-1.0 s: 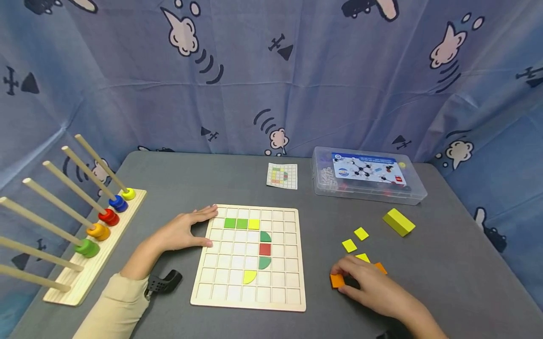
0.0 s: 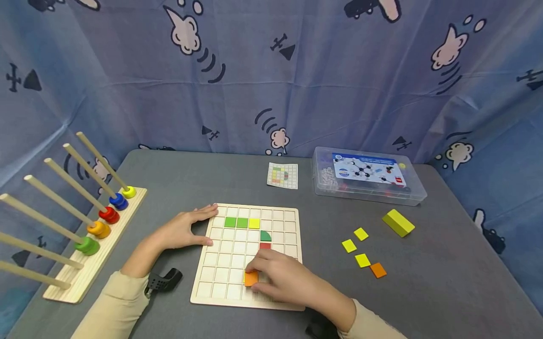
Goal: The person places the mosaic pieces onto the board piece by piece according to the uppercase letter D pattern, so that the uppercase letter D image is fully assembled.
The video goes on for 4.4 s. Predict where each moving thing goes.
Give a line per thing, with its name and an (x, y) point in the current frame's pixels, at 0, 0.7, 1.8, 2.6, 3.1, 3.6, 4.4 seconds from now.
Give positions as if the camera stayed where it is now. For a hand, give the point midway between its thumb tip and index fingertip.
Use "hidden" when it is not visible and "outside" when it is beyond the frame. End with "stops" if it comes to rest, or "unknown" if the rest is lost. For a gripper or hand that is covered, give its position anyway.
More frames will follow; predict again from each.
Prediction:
orange square tile: (251, 278) (236, 274) stops
orange square tile: (378, 270) (378, 270) (378, 270) (378, 270) (378, 270) (342, 266) (239, 273)
right hand: (258, 280) (244, 276) (316, 256) (381, 269) (382, 269) (348, 269) (250, 274)

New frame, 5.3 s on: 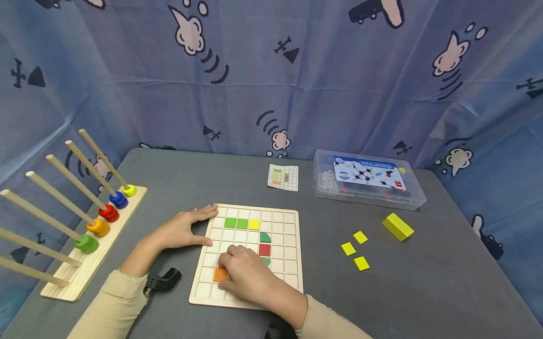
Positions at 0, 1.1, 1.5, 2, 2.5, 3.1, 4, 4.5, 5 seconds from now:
yellow square tile: (360, 237) (360, 237) (360, 237) (360, 237) (360, 236) (326, 238) (234, 254) (223, 259) (223, 260)
right hand: (230, 275) (300, 249) (347, 234) (365, 236) (366, 237) (333, 240) (244, 256) (233, 262) (233, 263)

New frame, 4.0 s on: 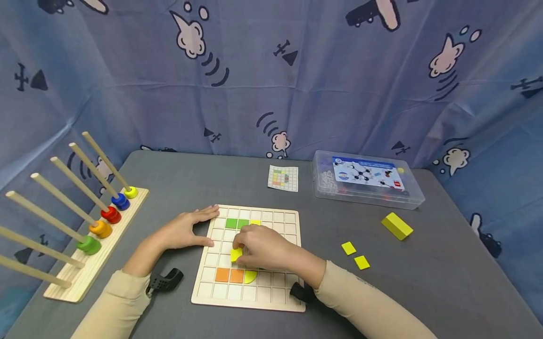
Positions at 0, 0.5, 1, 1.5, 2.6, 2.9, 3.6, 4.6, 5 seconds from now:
yellow square tile: (236, 254) (224, 259) stops
yellow square tile: (349, 248) (349, 248) (349, 248) (349, 248) (349, 248) (348, 248) (338, 245) (251, 243) (228, 245)
right hand: (245, 256) (235, 262) (235, 263) (270, 248) (352, 247) (354, 249) (344, 247) (257, 247) (236, 246)

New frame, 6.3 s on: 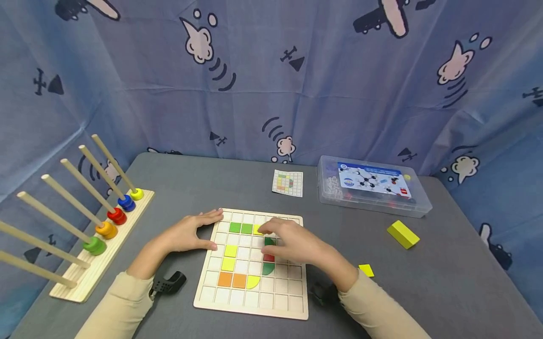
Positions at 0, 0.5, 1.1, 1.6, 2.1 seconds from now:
yellow square tile: (367, 270) (367, 270) (365, 268) (339, 257) (269, 244)
right hand: (270, 241) (359, 261) (370, 269) (345, 260) (280, 246)

